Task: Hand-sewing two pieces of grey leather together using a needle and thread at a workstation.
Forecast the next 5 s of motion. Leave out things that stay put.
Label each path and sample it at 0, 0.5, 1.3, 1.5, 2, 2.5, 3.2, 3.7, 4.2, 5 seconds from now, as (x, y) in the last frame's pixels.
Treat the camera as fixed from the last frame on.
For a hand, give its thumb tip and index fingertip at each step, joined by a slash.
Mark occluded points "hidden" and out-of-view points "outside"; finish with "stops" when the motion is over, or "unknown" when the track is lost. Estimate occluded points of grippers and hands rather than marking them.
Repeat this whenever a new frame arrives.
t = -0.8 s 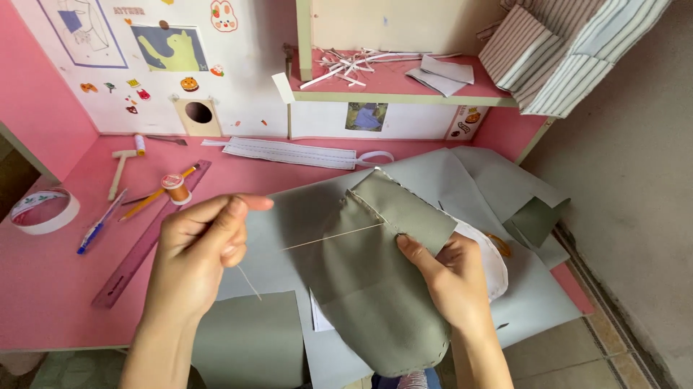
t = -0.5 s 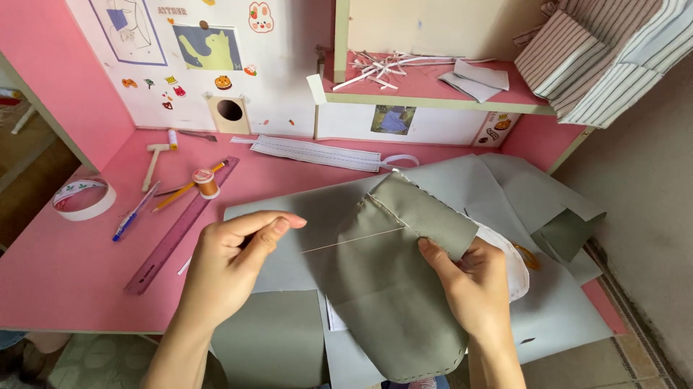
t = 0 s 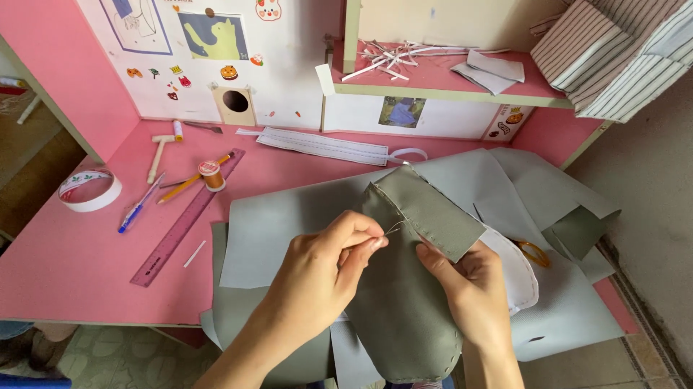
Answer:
grey leather pieces, partly stitched together: (417, 265) (417, 264) (413, 265) (412, 266) (412, 265) (412, 263) (402, 263) (395, 264) (395, 266) (386, 264)
sewing needle with thread: (388, 232) (394, 229) (393, 231) (392, 231) (391, 230) (388, 230) (379, 233) (371, 232) stops
left hand: (377, 243)/(372, 243) (378, 235)/(382, 232) (380, 239)/(383, 236) (380, 239)/(383, 238) (380, 238)/(383, 239) (378, 240)/(374, 245) (366, 243)/(372, 243) (358, 239)/(363, 243) (361, 237)/(366, 240) (354, 238)/(360, 232)
right hand: (421, 248)/(418, 242) (414, 249)/(408, 235) (411, 251)/(406, 247) (411, 250)/(405, 244) (410, 250)/(406, 234) (420, 244)/(408, 222) (386, 259)/(398, 231) (383, 259)/(393, 230) (385, 258)/(388, 245) (371, 270)/(392, 236)

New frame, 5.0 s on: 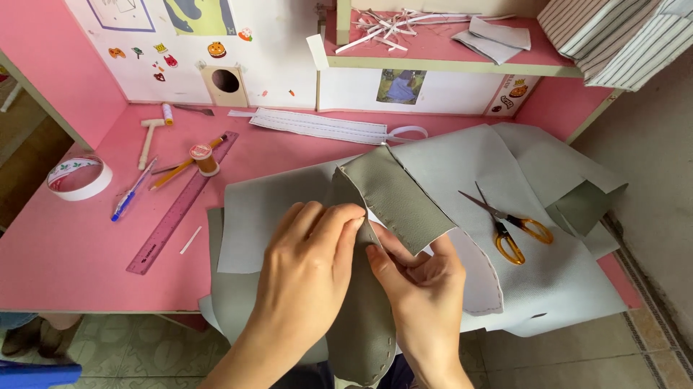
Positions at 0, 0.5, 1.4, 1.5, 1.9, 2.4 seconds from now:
sewing needle with thread: (365, 215) (354, 219) (360, 228) (361, 228) stops
left hand: (351, 220)/(357, 214) (337, 222)/(340, 227) (344, 230)/(353, 232) stops
right hand: (370, 253)/(391, 217) (370, 256)/(394, 213) (389, 236)/(383, 233) (382, 238)/(380, 237) (383, 240)/(384, 242) (385, 240)/(385, 251)

